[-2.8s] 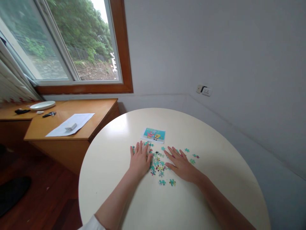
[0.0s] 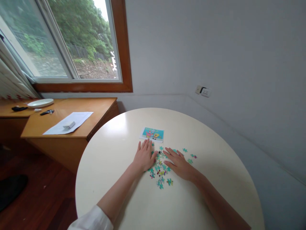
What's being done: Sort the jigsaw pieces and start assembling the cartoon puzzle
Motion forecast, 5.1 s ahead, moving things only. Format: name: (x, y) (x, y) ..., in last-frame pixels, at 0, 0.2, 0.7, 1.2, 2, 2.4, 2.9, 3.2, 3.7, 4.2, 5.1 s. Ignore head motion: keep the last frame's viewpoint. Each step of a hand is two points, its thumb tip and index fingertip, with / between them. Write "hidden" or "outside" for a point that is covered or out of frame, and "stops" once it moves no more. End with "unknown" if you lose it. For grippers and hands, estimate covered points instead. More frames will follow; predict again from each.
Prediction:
pile of loose jigsaw pieces: (160, 165) (159, 166) (161, 168) (159, 169) (165, 170) (165, 169) (164, 168) (163, 168) (171, 163) (179, 162) (178, 162)
teal patterned jigsaw piece: (160, 185) (160, 185) (160, 185) (160, 185) (160, 185) (160, 185) (160, 185) (160, 185) (157, 192) (161, 191) (161, 191)
left hand: (156, 151)/(152, 142) (157, 153)/(152, 144) (156, 161)/(153, 150) (156, 166)/(152, 152) (163, 165)/(159, 152) (161, 165)/(159, 154) (156, 157)/(154, 147) (150, 152)/(152, 152) (143, 147)/(147, 151) (143, 147)/(147, 151) (140, 146)/(142, 145)

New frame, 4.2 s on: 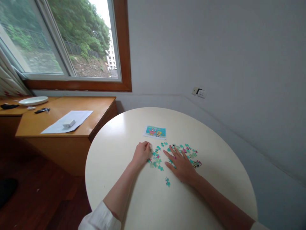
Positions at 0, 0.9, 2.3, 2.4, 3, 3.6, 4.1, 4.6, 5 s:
left hand: (149, 144)/(152, 147) (145, 143)/(147, 142) (144, 138)/(139, 138) (143, 138)/(138, 139) (147, 145)/(145, 147) (147, 153)/(146, 153) (146, 153)/(145, 150) (145, 143)/(142, 144) (150, 153)/(145, 151)
right hand: (166, 162)/(163, 151) (154, 165)/(150, 157) (157, 165)/(150, 161) (155, 166)/(149, 161) (163, 158)/(156, 156) (164, 160)/(154, 156) (162, 164)/(151, 160) (165, 159)/(155, 156) (163, 162)/(153, 160)

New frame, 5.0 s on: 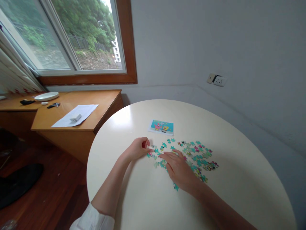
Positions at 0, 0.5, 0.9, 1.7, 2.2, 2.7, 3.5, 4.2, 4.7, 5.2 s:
pink and teal jigsaw piece: (149, 155) (153, 157) (153, 156) (153, 156) (153, 156) (153, 156) (152, 159) (150, 162) (147, 166) (147, 166)
teal jigsaw piece with black spot: hidden hidden hidden hidden hidden hidden (157, 148) (154, 153) (152, 154) (151, 155)
left hand: (154, 150)/(148, 148) (153, 157)/(148, 152) (147, 145)/(150, 145) (146, 148)/(153, 145) (151, 148)/(155, 147) (153, 149)/(158, 146) (151, 149)/(153, 152) (151, 153)/(155, 155) (156, 160)/(156, 155) (154, 160)/(154, 157)
right hand: (168, 162)/(157, 158) (166, 165)/(153, 156) (164, 163)/(152, 153) (162, 158)/(153, 150) (168, 154)/(160, 149) (169, 153)/(162, 148) (165, 156)/(159, 150) (170, 157)/(162, 153) (164, 158)/(161, 153) (164, 157)/(162, 152)

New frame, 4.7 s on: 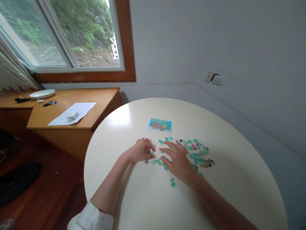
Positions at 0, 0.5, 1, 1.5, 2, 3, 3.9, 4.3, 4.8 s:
pile of loose jigsaw pieces: (195, 155) (195, 155) (195, 155) (194, 154) (190, 157) (190, 162) (196, 162) stops
teal patterned jigsaw piece: (173, 182) (173, 182) (173, 182) (173, 182) (173, 182) (173, 182) (173, 182) (173, 182) (193, 183)
teal jigsaw piece with black spot: (150, 152) (150, 153) (149, 155) (148, 157) stops
left hand: (154, 157)/(154, 153) (153, 157)/(152, 155) (151, 157)/(150, 157) (153, 156)/(148, 157) (148, 140)/(145, 146) (168, 203)/(164, 173) (149, 153)/(146, 142) (160, 161)/(155, 147) (195, 215)/(193, 186)
right hand: (162, 156)/(159, 151) (162, 155)/(160, 150) (162, 160)/(154, 157) (166, 157)/(161, 146) (173, 175)/(166, 143) (178, 142)/(175, 136) (180, 141)/(176, 136) stops

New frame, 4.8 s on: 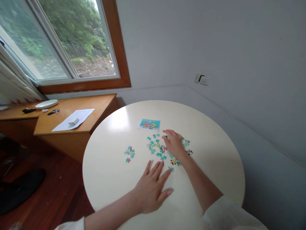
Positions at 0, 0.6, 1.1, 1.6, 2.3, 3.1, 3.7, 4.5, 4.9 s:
teal patterned jigsaw piece: (171, 169) (157, 170) (148, 164) (139, 159) (139, 159) (139, 159) (139, 159) hidden hidden
yellow and black jigsaw piece: (173, 162) (173, 162) (173, 162) (173, 162) (168, 164) (160, 166) (140, 163) (126, 166) (114, 168)
green jigsaw piece: hidden hidden hidden hidden hidden (168, 171) (154, 170) hidden hidden
left hand: (170, 192)/(171, 171) (158, 190)/(159, 170) (141, 175)/(139, 160) (176, 184)/(173, 162) (188, 183)/(180, 163) (173, 191)/(168, 170) (151, 184)/(153, 168) (141, 176)/(142, 163) (144, 178)/(147, 166)
right hand: (165, 136)/(162, 132) (164, 136)/(162, 133) (165, 136)/(162, 132) (166, 135)/(163, 131) (165, 135)/(163, 131) (178, 149)/(170, 144) (180, 174)/(172, 167) (145, 181)/(138, 170) (157, 171)/(150, 162)

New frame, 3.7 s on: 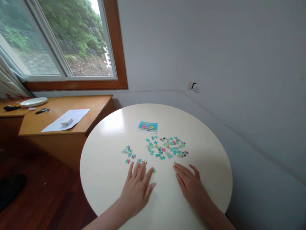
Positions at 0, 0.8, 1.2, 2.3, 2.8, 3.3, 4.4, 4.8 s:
yellow and black jigsaw piece: (144, 162) (134, 165) (126, 166) stops
teal jigsaw piece: hidden hidden (156, 157) (151, 163) (147, 168) (144, 165) hidden hidden
left hand: (152, 184)/(153, 169) (142, 176)/(142, 164) (145, 178)/(147, 167) (147, 180)/(147, 166) stops
right hand: (178, 174)/(170, 167) (145, 181)/(139, 171) (157, 171)/(150, 163) (154, 171)/(148, 163) (160, 157)/(157, 147) (160, 158)/(155, 152) (158, 154)/(153, 147) (161, 157)/(156, 154)

